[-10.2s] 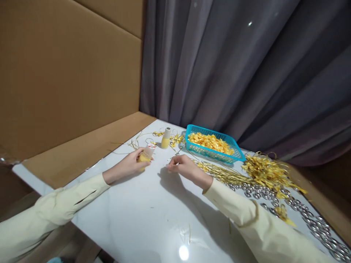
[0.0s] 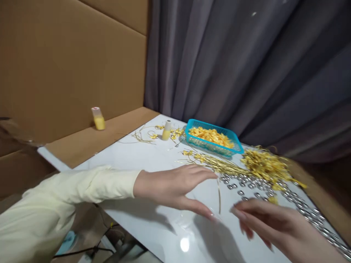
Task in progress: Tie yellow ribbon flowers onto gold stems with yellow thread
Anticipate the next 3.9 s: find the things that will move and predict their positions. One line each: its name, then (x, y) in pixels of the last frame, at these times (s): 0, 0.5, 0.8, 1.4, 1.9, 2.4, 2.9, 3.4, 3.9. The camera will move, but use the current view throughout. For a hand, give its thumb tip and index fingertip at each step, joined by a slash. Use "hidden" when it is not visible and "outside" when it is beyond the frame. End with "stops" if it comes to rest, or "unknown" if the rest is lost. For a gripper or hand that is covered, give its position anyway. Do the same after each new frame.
small clear plastic bag: hidden hidden (208, 206) (239, 234) (234, 217) (230, 210) (231, 214) (232, 220) (234, 227)
left hand: (214, 220)/(221, 187) (222, 202)/(222, 216) (203, 194)/(204, 201) (261, 224)/(241, 246) (241, 213)/(225, 222) (236, 207)/(224, 213) (239, 211)/(225, 217) (239, 216)/(226, 221) (235, 224)/(230, 231)

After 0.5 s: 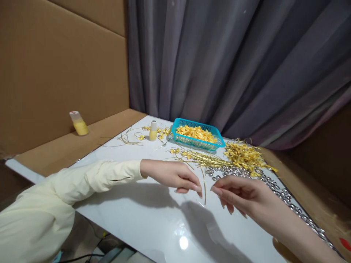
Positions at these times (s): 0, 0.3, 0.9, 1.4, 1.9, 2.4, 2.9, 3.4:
small clear plastic bag: hidden (187, 196) (214, 217) (212, 203) (211, 198) (211, 201) (212, 206) (213, 212)
left hand: (200, 191)/(201, 203) (183, 185)/(186, 192) (232, 204)/(217, 228) (218, 199)/(206, 209) (215, 194)/(206, 202) (217, 197)/(206, 205) (217, 201)/(207, 208) (214, 210)/(210, 217)
right hand: (210, 189)/(212, 198) (213, 193)/(212, 197) (216, 207)/(214, 204) (216, 202)/(216, 197) (218, 196)/(215, 194) (219, 198)/(217, 208) (217, 204)/(218, 219) (215, 205)/(221, 230)

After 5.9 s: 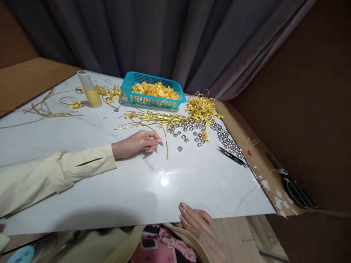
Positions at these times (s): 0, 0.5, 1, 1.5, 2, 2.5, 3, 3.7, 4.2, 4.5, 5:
left hand: (166, 143)/(161, 146) (166, 146)/(163, 151) (171, 161)/(170, 169) (172, 166)/(169, 175) stops

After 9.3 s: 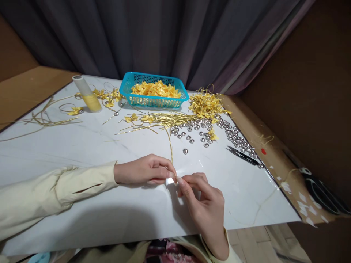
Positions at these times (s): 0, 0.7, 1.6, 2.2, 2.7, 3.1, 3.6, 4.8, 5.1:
left hand: (178, 175)/(172, 182) (174, 176)/(176, 182) (175, 178)/(175, 184) (175, 177)/(174, 183) (175, 177)/(176, 182) (176, 176)/(176, 183) (176, 178)/(176, 184) (178, 170)/(174, 186) (176, 167)/(176, 184)
right hand: (181, 178)/(178, 188) (182, 179)/(180, 190) (182, 179)/(179, 190) (181, 180)/(180, 190) (182, 179)/(181, 190) (181, 180)/(180, 190) (182, 180)/(180, 192) (179, 180)/(179, 196) (180, 181)/(180, 196)

